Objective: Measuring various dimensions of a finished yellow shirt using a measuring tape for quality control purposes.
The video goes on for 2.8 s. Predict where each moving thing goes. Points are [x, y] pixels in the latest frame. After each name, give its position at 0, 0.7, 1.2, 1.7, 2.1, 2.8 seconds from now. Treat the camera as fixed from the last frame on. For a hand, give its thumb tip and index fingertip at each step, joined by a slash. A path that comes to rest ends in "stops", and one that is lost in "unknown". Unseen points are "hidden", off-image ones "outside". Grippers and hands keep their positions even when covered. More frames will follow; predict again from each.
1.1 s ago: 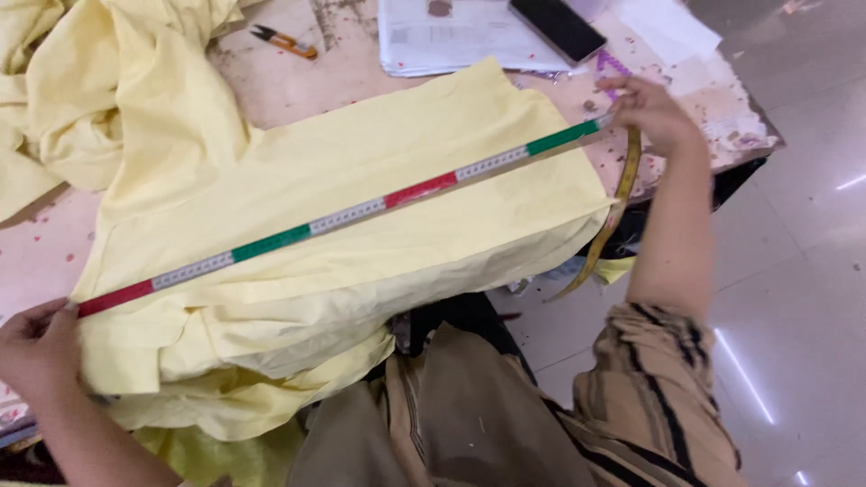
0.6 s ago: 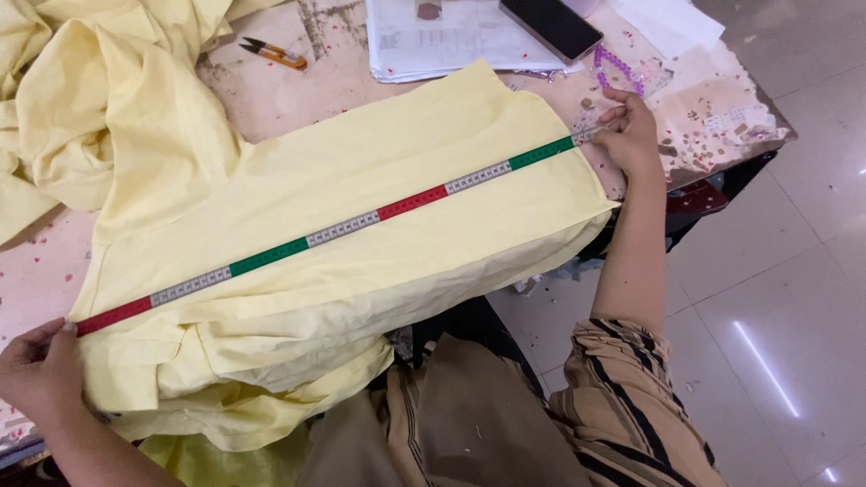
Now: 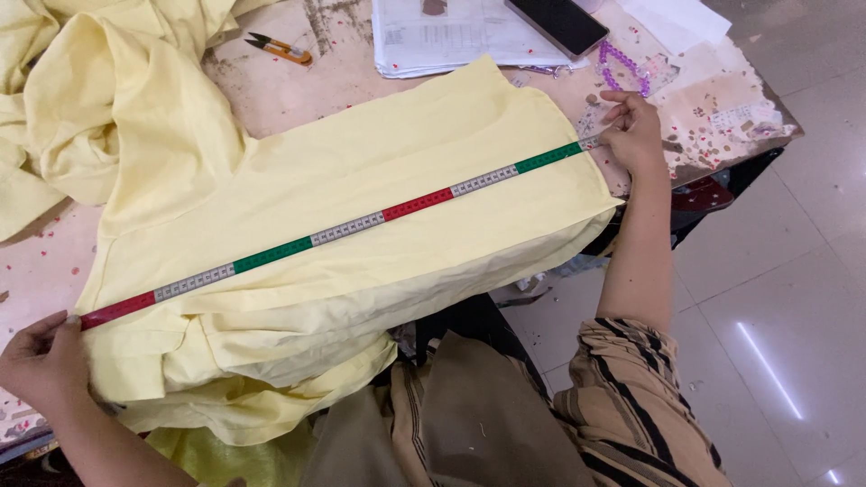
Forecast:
multicolored measuring tape: [383, 215] [317, 202] [298, 244] [256, 238] [325, 31] [410, 8]
left hand: [71, 320]/[64, 313] [352, 241]/[336, 215] [402, 237]/[401, 224] [246, 179]/[229, 129] [372, 221]/[340, 192] [267, 230]/[251, 194]
right hand: [603, 138]/[602, 98] [236, 106]/[218, 85] [193, 73]/[206, 47] [260, 288]/[237, 258] outside [440, 21]/outside

